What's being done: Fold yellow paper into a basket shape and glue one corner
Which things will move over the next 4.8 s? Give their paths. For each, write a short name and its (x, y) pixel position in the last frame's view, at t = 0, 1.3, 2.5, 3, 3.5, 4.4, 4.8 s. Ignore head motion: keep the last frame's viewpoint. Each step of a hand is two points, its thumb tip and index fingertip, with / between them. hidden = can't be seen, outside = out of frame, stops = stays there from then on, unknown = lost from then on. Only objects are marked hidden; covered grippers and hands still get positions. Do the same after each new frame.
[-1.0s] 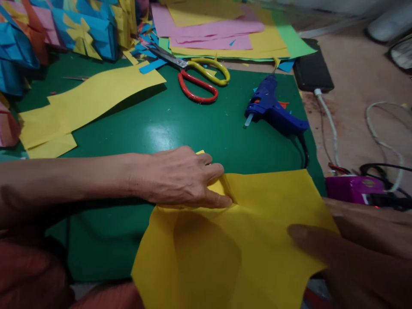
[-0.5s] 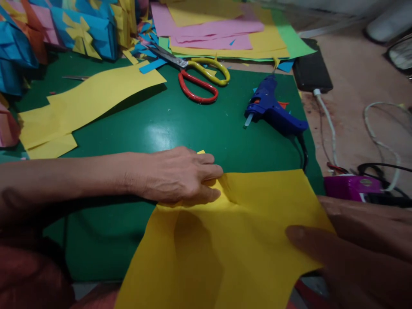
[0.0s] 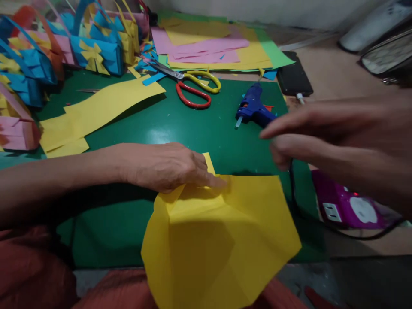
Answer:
folded yellow paper sheet: (216, 236) (213, 234) (214, 228) (213, 237) (198, 232) (202, 228) (203, 228)
blue hot glue gun: (254, 106) (254, 106) (259, 107) (303, 80) (278, 107) (236, 153) (241, 165)
left hand: (189, 180)/(223, 188) (191, 174)/(176, 175) (181, 183)/(177, 182) (175, 179)/(172, 184) (171, 178)/(164, 183) stops

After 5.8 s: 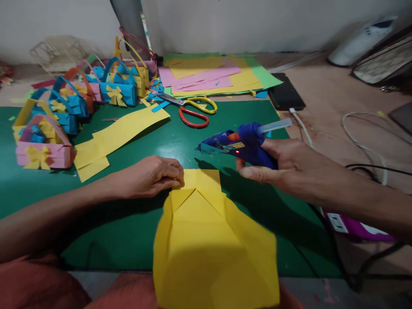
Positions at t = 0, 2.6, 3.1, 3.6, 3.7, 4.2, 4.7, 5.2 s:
folded yellow paper sheet: (209, 242) (214, 250) (213, 250) (213, 248) (213, 248) (212, 244) (208, 239) (208, 238)
blue hot glue gun: (241, 144) hidden (217, 153) (251, 103) (249, 106) (240, 127) (246, 131) (246, 131)
left hand: (181, 182)/(182, 189) (186, 167)/(179, 170) (186, 166)/(179, 169) (185, 166)/(184, 168) (185, 166)/(183, 169) (184, 170)/(182, 173) (183, 172)/(183, 176) (186, 177)/(192, 182)

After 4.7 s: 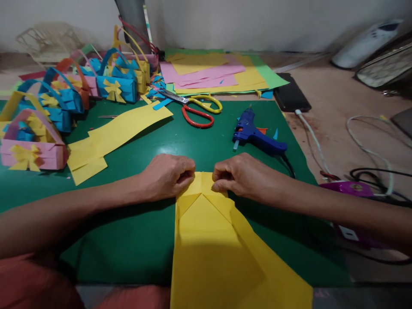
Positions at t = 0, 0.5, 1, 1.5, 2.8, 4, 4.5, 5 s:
folded yellow paper sheet: (216, 249) (214, 247) (214, 253) (214, 252) (212, 251) (214, 260) (217, 243) (211, 237)
left hand: (187, 175)/(187, 180) (191, 181)/(196, 186) (186, 183)/(199, 186) (189, 185)/(200, 184) (191, 186)/(196, 180) (195, 187)/(184, 187) (180, 192)/(179, 184) (179, 191)/(188, 168)
right hand: (216, 184)/(220, 187) (205, 174)/(220, 180) (208, 180)/(218, 179) (222, 179)/(210, 182) (223, 187)/(214, 181) (214, 184)/(228, 196) (217, 197)/(215, 189) (220, 191)/(208, 173)

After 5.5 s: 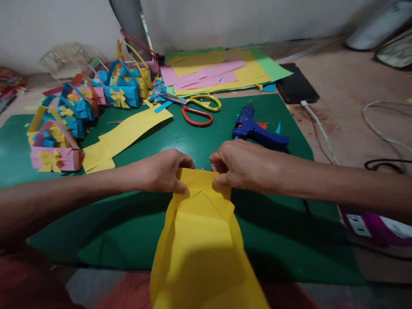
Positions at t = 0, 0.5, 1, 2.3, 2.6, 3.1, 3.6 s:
folded yellow paper sheet: (203, 240) (205, 192) (205, 195) (214, 207) (213, 193) (218, 206) (216, 217)
left hand: (186, 191)/(191, 178) (186, 160)/(193, 161) (191, 164)/(204, 158) (187, 178)/(188, 178) (187, 176)/(188, 174) (185, 170)/(186, 171) (185, 172)/(189, 171)
right hand: (220, 182)/(224, 180) (213, 153)/(217, 123) (222, 170)/(217, 137) (226, 177)/(231, 178) (227, 179)/(226, 174) (232, 172)/(226, 170) (232, 178)/(231, 172)

